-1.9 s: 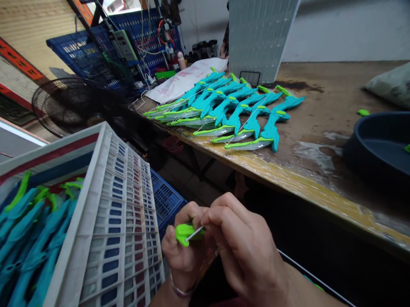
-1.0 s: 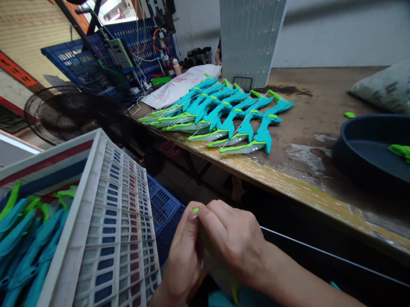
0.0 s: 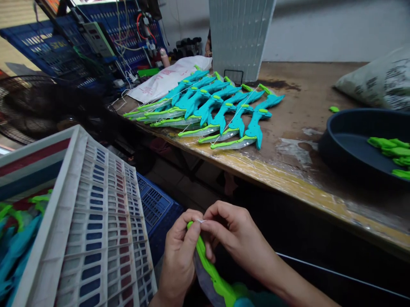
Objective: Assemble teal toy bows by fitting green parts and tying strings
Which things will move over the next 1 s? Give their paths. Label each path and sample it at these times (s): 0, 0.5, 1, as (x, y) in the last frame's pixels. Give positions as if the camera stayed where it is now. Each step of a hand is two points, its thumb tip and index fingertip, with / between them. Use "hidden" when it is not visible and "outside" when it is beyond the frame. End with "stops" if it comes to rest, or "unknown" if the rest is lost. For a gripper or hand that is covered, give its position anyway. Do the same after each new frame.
teal and green toy bow: (221, 286) (224, 280) (225, 276)
white bow string: (320, 268) (314, 261) (323, 264)
left hand: (200, 221)/(204, 225) (203, 214)/(206, 223) (207, 214)/(209, 226)
right hand: (201, 221)/(205, 228) (212, 219)/(208, 229) (214, 216)/(214, 226)

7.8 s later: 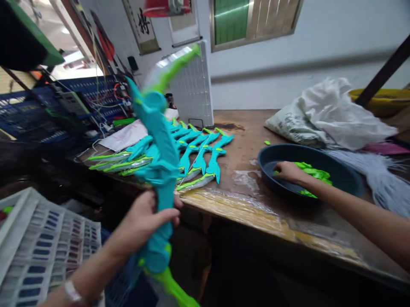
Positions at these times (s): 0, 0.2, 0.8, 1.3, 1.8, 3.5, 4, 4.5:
teal and green toy bow: (164, 175) (197, 193) (212, 248) outside outside (186, 250) (195, 234) (198, 255)
small green plastic cap: hidden (292, 168) (244, 262) outside outside hidden hidden hidden
small green plastic cap: hidden hidden hidden hidden hidden hidden (211, 252) (203, 266)
left hand: (188, 212)/(182, 207) (205, 209)/(205, 223) (218, 264)/(214, 256) outside outside (177, 234)/(196, 245) (194, 237)/(196, 244) (203, 268)/(204, 260)
right hand: (263, 167)/(271, 171) (285, 163)/(289, 167) (248, 269)/(239, 250) outside outside (300, 166)/(304, 170) (219, 256)/(209, 245) (213, 278)/(201, 269)

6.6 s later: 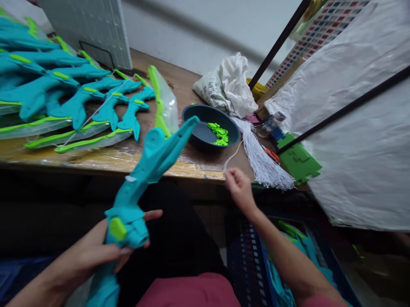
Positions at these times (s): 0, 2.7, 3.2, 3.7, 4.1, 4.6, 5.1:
teal and green toy bow: (128, 223) (133, 273) (167, 235) (143, 255) (124, 285) (110, 288) (110, 284)
small green plastic cap: (118, 228) (134, 283) (167, 242) hidden hidden hidden hidden
white bow string: (233, 154) (228, 173) (213, 182) (171, 208) (111, 292) (100, 298) (98, 291)
left hand: (130, 251)/(152, 215) (133, 295)/(140, 274) outside outside unknown
right hand: (226, 172)/(224, 179) (213, 173)/(210, 175) unknown

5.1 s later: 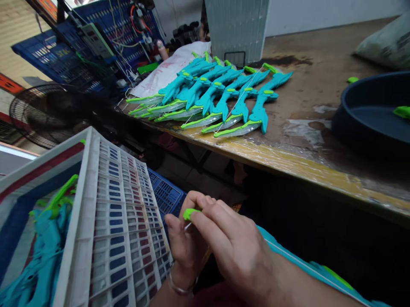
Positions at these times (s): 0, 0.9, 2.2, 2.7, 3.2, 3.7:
teal and green toy bow: (298, 262) (232, 261) (236, 256) (243, 256) (243, 258) (235, 258)
white bow string: (304, 263) (354, 246) (354, 257) (353, 255) (346, 253) (340, 249)
left hand: (167, 215)/(202, 211) (209, 205)/(211, 208) (210, 198)/(216, 210) (216, 201)/(217, 209) stops
right hand: (199, 230)/(191, 224) (215, 210)/(210, 218) (219, 203)/(218, 216) (218, 200)/(221, 208) (220, 199)/(216, 207) (224, 208)/(217, 212)

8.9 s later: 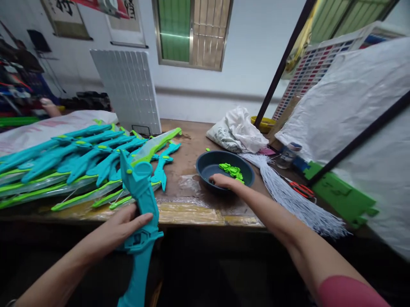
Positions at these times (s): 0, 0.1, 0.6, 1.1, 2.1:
teal and green toy bow: (144, 237) (148, 233) (149, 214) (153, 228) outside
small green plastic cap: hidden hidden (212, 171) (204, 190) outside
left hand: (155, 213)/(153, 213) (154, 219)/(157, 208) (155, 225)/(160, 220) (159, 239)/(160, 234) outside
right hand: (207, 185)/(208, 183) (207, 184)/(209, 183) (210, 170)/(210, 171) (204, 196)/(203, 190) outside

